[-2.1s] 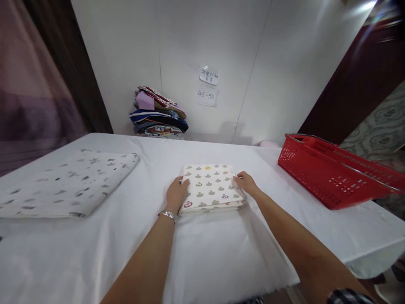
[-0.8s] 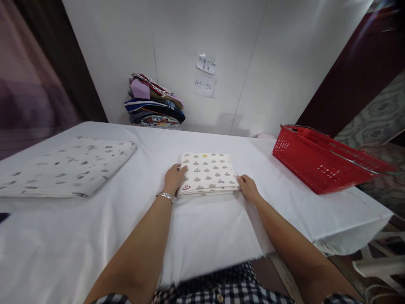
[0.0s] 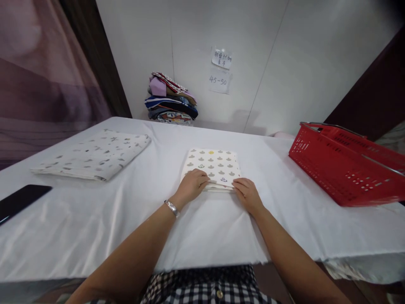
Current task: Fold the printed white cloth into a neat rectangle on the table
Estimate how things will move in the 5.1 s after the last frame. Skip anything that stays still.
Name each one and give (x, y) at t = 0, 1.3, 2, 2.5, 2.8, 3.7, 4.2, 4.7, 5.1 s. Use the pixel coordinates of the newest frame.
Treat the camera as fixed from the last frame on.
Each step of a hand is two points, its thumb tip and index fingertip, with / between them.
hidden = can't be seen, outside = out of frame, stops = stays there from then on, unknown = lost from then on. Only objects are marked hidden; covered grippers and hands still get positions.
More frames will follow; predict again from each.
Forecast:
folded white mushroom-print cloth: (213, 168) (212, 168) (212, 169) (212, 169) (212, 169) (221, 171) (219, 170) stops
left hand: (209, 182)/(211, 184) (206, 183)/(212, 182) (199, 189)/(206, 186) (184, 186)/(189, 183) (185, 187)/(188, 184) (194, 164)/(193, 161) (193, 160)/(192, 162) (202, 150)/(198, 159) (203, 154)/(199, 158)
right hand: (236, 188)/(231, 184) (238, 182)/(231, 179) (237, 189)/(229, 185) (236, 189)/(230, 185) (235, 190)/(229, 184) (217, 196)/(215, 183) (215, 204)/(211, 188) stops

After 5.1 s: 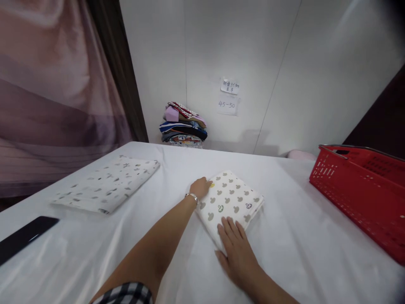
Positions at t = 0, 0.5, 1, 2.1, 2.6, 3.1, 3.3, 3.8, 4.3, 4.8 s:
folded white mushroom-print cloth: (228, 199) (228, 200) (227, 202) (225, 202) (225, 203) (235, 210) stops
left hand: (211, 181)/(207, 185) (224, 188)/(222, 182) (225, 198)/(225, 190) (226, 199)/(225, 191) (205, 188)/(204, 192) (210, 196)/(206, 200) (214, 186)/(208, 189) (213, 185)/(208, 183) (213, 185)/(208, 181) (221, 186)/(220, 181)
right hand: (222, 250)/(217, 227) (217, 255)/(218, 225) (236, 216)/(241, 201) (247, 200)/(253, 192) (246, 199)/(251, 190) (227, 200)/(229, 188) (220, 210)/(223, 197) (220, 210)/(222, 197) (232, 193)/(236, 185) (232, 193)/(236, 185)

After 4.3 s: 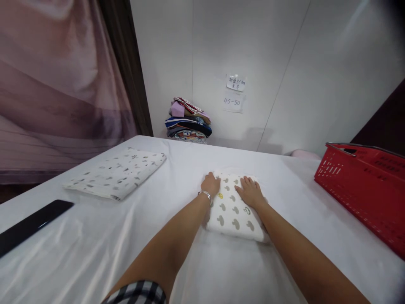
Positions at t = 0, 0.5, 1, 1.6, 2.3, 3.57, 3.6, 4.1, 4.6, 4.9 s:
folded white mushroom-print cloth: (237, 203) (237, 204) (237, 202) (240, 204) (237, 205) (224, 205) (224, 205) (220, 196) (215, 190) (215, 190)
left hand: (219, 179)/(213, 174) (226, 180)/(225, 175) (213, 190)/(210, 186) (220, 210)/(212, 218) (220, 217)/(208, 225) (195, 195)/(190, 201) (196, 195)/(190, 201) (199, 173)/(191, 171) (197, 170)/(191, 164) (222, 197)/(220, 187)
right hand: (237, 187)/(241, 179) (237, 187)/(241, 179) (237, 186)/(241, 179) (222, 206)/(223, 195) (237, 206)/(239, 195) (249, 187)/(252, 181) (248, 188)/(250, 181) (250, 201)/(254, 203) (243, 204)/(247, 211) (248, 191)/(248, 194)

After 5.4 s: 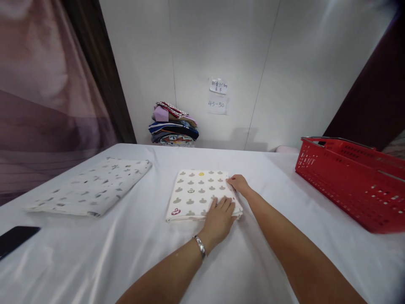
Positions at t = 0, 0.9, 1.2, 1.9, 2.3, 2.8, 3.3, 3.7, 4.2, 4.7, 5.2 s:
left hand: (235, 216)/(236, 204) (233, 217)/(238, 207) (235, 219)/(238, 207) (236, 218)/(240, 207) (238, 220)/(241, 207) (242, 222)/(240, 203) (242, 228)/(243, 208) stops
right hand: (227, 180)/(229, 183) (229, 171)/(229, 173) (229, 170)/(230, 171) (229, 186)/(236, 189) (233, 189)/(238, 195) (238, 198)/(241, 202) (229, 179)/(233, 183) (230, 172)/(233, 173) (232, 174)/(228, 172) stops

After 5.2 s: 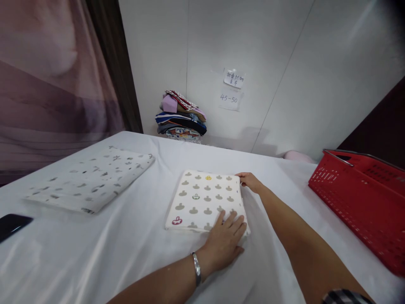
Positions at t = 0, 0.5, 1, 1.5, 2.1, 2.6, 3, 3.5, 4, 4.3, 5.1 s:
right hand: (239, 181)/(234, 179) (239, 180)/(237, 180) (239, 180)/(237, 179) (240, 181)/(236, 181) (240, 181)/(237, 180) (220, 193)/(225, 182) (222, 185)/(229, 177) (206, 185)/(212, 176) (207, 180)/(211, 174) (193, 182)/(197, 172) (219, 180)/(223, 173)

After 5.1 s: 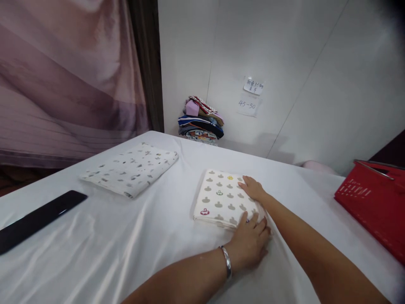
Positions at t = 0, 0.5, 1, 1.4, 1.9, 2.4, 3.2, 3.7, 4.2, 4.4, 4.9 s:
folded white mushroom-print cloth: (230, 199) (229, 197) (233, 199) (242, 204) stops
left hand: (272, 251)/(272, 229) (269, 252)/(272, 231) (215, 194)/(211, 187) (221, 202)/(211, 192) (233, 218)/(231, 211) (236, 224)/(235, 226) (236, 227)/(236, 230) (237, 233)/(241, 227) (238, 228)/(240, 227) stops
right hand: (239, 181)/(242, 175) (247, 188)/(252, 179) unknown

